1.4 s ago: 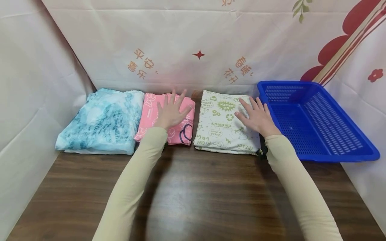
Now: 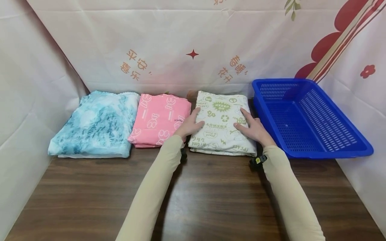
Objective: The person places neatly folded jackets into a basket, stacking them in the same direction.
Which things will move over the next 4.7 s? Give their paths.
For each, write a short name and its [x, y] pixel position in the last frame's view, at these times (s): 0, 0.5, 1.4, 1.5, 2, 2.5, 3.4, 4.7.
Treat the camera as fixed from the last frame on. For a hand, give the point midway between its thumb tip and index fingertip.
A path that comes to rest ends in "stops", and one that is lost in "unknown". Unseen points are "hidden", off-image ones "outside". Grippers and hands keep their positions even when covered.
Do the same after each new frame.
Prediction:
white folded jacket with green print: [222, 124] [218, 131] [217, 121] [218, 119] [231, 112] [247, 104] [282, 105] [308, 112]
left hand: [208, 114] [205, 122] [201, 111] [202, 109] [213, 103] [228, 94] [261, 95] [293, 111]
right hand: [244, 115] [244, 120] [246, 113] [248, 111] [263, 105] [281, 98] [314, 95] [333, 101]

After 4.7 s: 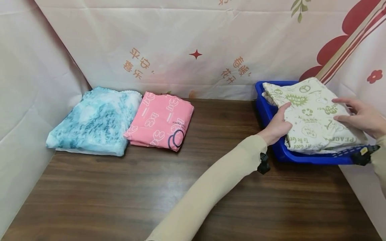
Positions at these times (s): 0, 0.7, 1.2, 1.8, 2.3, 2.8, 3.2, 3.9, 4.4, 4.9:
white folded jacket with green print: [312, 116] [309, 118] [298, 123] stops
pink folded jacket: [160, 120] [160, 120] [160, 120] [160, 120] [160, 120] [160, 120] [160, 120] [160, 120] [162, 121] [171, 124]
left hand: [297, 115] [299, 114] [278, 115] [250, 114] [225, 111] [214, 117] [202, 121] [163, 116] [156, 115] [161, 121]
right hand: [339, 105] [327, 110] [321, 106] [288, 103] [269, 101] [247, 109] [235, 117] [220, 125] [213, 128] [207, 125]

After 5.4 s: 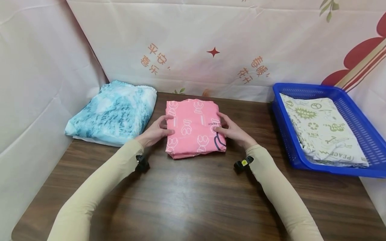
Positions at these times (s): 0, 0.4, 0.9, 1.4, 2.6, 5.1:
pink folded jacket: [194, 128] [199, 128] [213, 122] [232, 110] [291, 108] [327, 132]
left hand: [180, 124] [185, 123] [197, 116] [213, 104] [266, 103] [314, 137]
right hand: [222, 120] [224, 124] [240, 120] [262, 107] [324, 109] [349, 126]

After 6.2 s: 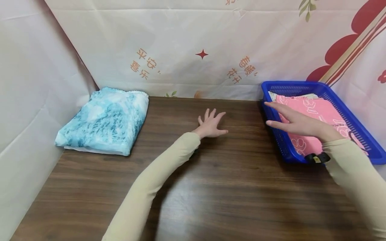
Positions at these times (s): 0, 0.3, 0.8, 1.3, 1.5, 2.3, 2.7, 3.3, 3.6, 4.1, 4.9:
blue tie-dye folded jacket: [106, 121] [106, 121] [106, 121] [106, 121] [106, 121] [112, 122] [124, 122] [134, 126] [144, 128] [157, 132] [168, 134]
left hand: [233, 122] [221, 120] [195, 118] [149, 112] [130, 108] [97, 121] [105, 124] [117, 131] [127, 133] [138, 137] [150, 127]
right hand: [272, 113] [253, 116] [222, 129] [212, 134] [212, 134] [214, 136] [212, 136] [202, 130] [188, 122] [186, 116] [195, 120]

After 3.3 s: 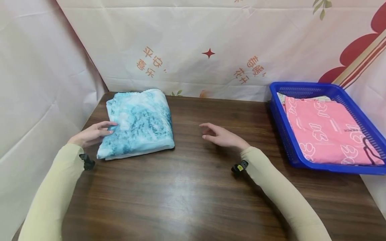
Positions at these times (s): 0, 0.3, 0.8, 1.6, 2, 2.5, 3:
blue tie-dye folded jacket: [139, 125] [148, 126] [161, 131] [172, 134] [183, 129] [197, 118] hidden
left hand: [122, 129] [131, 131] [142, 136] [155, 126] [164, 122] [179, 109] unknown
right hand: [207, 131] [193, 122] [191, 116] [199, 120] [211, 116] [229, 103] unknown

